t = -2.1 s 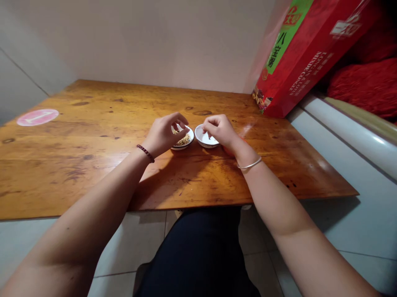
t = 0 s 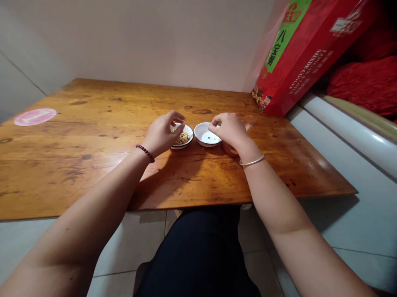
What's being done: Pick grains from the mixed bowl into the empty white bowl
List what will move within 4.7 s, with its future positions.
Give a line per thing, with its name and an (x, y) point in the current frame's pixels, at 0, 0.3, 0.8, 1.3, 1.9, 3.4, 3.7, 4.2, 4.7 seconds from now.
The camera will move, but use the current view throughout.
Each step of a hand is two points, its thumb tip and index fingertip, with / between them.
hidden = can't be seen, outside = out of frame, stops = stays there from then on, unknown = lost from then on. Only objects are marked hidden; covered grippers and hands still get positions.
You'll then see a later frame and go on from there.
left hand: (184, 126)/(184, 122) (180, 125)/(181, 122) (168, 125)/(168, 124) (179, 138)/(173, 133) (177, 138)/(176, 137) (183, 129)/(182, 129) (185, 129)/(182, 127) stops
right hand: (211, 126)/(210, 127) (211, 127)/(212, 129) (212, 123)/(214, 129) (213, 120)/(213, 125) (212, 119)/(212, 125) (201, 123)/(206, 132) stops

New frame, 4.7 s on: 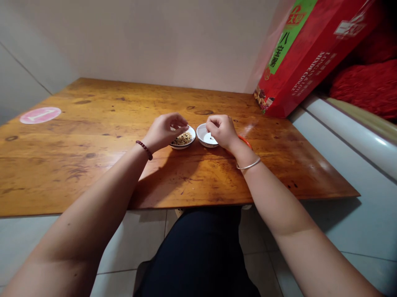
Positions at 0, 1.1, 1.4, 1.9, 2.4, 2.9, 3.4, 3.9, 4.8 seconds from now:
small pale grain: (189, 127) (189, 127) (189, 127) (189, 127) (189, 127) (189, 127) (190, 127) (191, 124) (190, 117)
left hand: (190, 129)/(186, 126) (190, 129)/(186, 127) (190, 129)/(187, 127) (190, 129)/(187, 128) (189, 129)/(187, 128) (190, 129)/(188, 128) (191, 128)/(188, 128) (195, 127)/(189, 125) (193, 118)/(189, 121)
right hand: (205, 123)/(210, 133) (206, 123)/(211, 132) (206, 122)/(212, 132) (206, 123)/(211, 132) (206, 122)/(212, 131) (206, 122)/(211, 131) (206, 122)/(212, 131) (209, 118)/(213, 128) (216, 111)/(219, 125)

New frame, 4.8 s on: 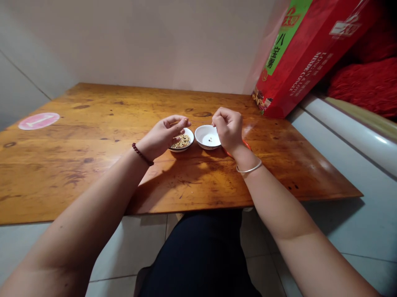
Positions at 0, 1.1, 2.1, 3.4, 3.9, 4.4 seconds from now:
small pale grain: (187, 120) (184, 119) (185, 120) (195, 130) (208, 121) (220, 125)
left hand: (190, 121)/(187, 124) (190, 117)/(183, 127) (193, 120)/(182, 129) (199, 132)/(193, 132) (192, 123)/(185, 119) (184, 119)/(178, 117)
right hand: (213, 113)/(217, 127) (211, 113)/(217, 128) (208, 114)/(213, 128) (192, 128)/(196, 138) (207, 110)/(209, 121) (221, 116)/(222, 122)

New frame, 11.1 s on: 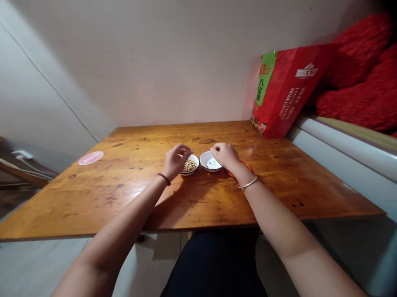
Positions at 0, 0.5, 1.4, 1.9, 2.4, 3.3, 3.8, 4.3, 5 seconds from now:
left hand: (197, 156)/(193, 155) (191, 163)/(189, 163) (192, 157)/(190, 153) (192, 156)/(187, 150) (192, 157)/(188, 151) (191, 161)/(192, 157) (193, 163)/(195, 159) (194, 163)/(195, 158) (188, 162)/(195, 156)
right hand: (213, 148)/(213, 155) (205, 155)/(206, 161) (203, 156)/(207, 162) (203, 157)/(207, 164) (201, 158)/(205, 165) (200, 159)/(203, 165) (198, 160)/(203, 165) (197, 163)/(199, 166) (197, 163)/(198, 165)

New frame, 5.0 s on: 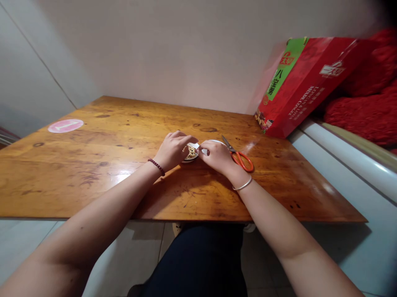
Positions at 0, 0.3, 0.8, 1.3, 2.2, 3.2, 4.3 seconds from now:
small pale grain: (198, 148) (210, 139) (219, 150) hidden hidden hidden hidden
left hand: (187, 147)/(196, 143) (184, 142)/(194, 136) (185, 142)/(193, 138) (186, 143)/(193, 138) (190, 152)/(191, 156) (186, 148)/(189, 146) (195, 147)/(193, 137)
right hand: (197, 150)/(198, 153) (211, 140)/(211, 142) (220, 151)/(222, 154) (218, 149)/(219, 154) (218, 136)/(218, 141) (214, 136)/(213, 142) (210, 135)/(211, 144)

